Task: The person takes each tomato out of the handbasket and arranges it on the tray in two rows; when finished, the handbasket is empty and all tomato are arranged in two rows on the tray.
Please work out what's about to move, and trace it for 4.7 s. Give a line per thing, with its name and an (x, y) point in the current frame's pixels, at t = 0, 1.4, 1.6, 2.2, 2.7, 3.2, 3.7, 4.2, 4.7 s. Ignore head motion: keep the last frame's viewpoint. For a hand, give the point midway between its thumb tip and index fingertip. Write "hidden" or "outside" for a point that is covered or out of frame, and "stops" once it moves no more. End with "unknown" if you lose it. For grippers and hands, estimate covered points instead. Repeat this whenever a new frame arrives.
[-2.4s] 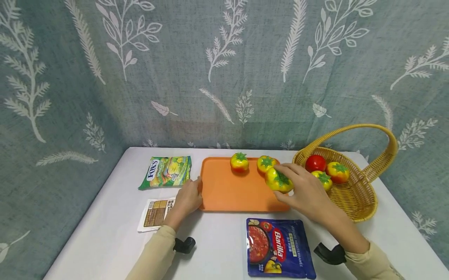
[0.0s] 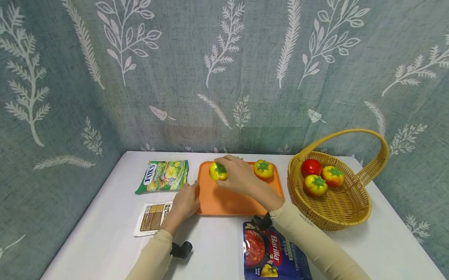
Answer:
yellow-red tomato with green top: (219, 172) (208, 167) (208, 168) (208, 167) (214, 165) stops
right hand: (210, 171) (200, 167) (200, 167) (199, 165) (200, 163) (201, 171) (211, 177) (229, 180) (242, 185)

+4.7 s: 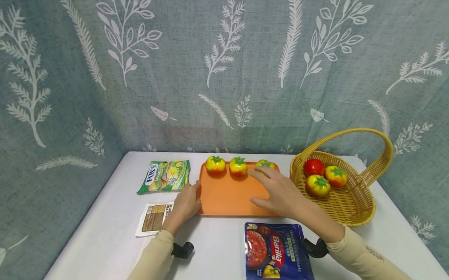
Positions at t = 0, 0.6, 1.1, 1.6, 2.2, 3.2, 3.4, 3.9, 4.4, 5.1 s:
yellow-red tomato with green top: (318, 185) (318, 185) (318, 185) (318, 185) (319, 183) (317, 184) (317, 184) (318, 181) (315, 182) (297, 188)
right hand: (243, 186) (261, 188) (281, 186) (300, 180) (307, 178) (307, 181) (307, 181) (307, 179) (304, 180) (286, 187)

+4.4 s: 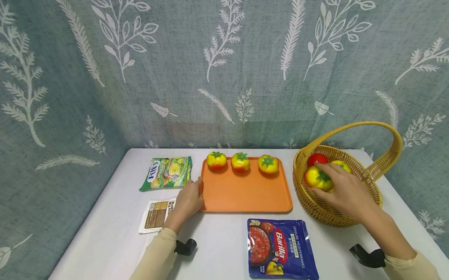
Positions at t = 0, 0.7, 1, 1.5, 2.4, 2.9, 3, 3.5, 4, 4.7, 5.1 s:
yellow-red tomato with green top: (319, 178) (300, 185) (286, 188) (275, 189) (272, 192) stops
right hand: (308, 177) (288, 184) (275, 186) (264, 187) (262, 188) (265, 190) (266, 191) (281, 191) (305, 182) (319, 170) (323, 165)

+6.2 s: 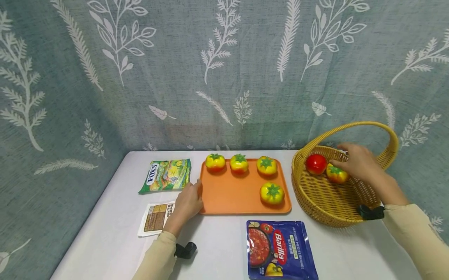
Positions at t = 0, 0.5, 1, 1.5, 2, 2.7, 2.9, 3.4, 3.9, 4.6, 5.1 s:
yellow-red tomato with green top: (337, 173) (335, 168) (335, 166) (336, 163) (336, 170) (325, 180) (319, 182) (303, 184) (283, 186) (262, 184) (254, 185)
right hand: (325, 155) (322, 169) (323, 169) (323, 164) (323, 170) (313, 179) (308, 181) (290, 182) (271, 186) (249, 184) (243, 185)

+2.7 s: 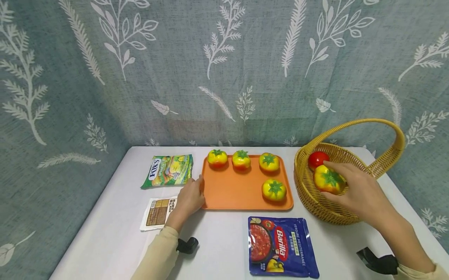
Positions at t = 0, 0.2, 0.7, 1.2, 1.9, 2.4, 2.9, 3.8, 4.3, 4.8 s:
yellow-red tomato with green top: (329, 179) (323, 181) (306, 183) (287, 184) (265, 181) (257, 182) (249, 184) (241, 185) stops
right hand: (316, 177) (311, 179) (293, 180) (274, 183) (252, 182) (245, 182) (238, 183) (231, 185) stops

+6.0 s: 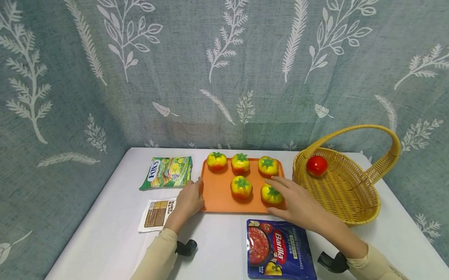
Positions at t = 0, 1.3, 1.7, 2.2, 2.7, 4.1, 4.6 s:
right hand: (259, 194) (315, 174) (316, 164) (313, 158) (309, 158) (306, 163) (311, 163)

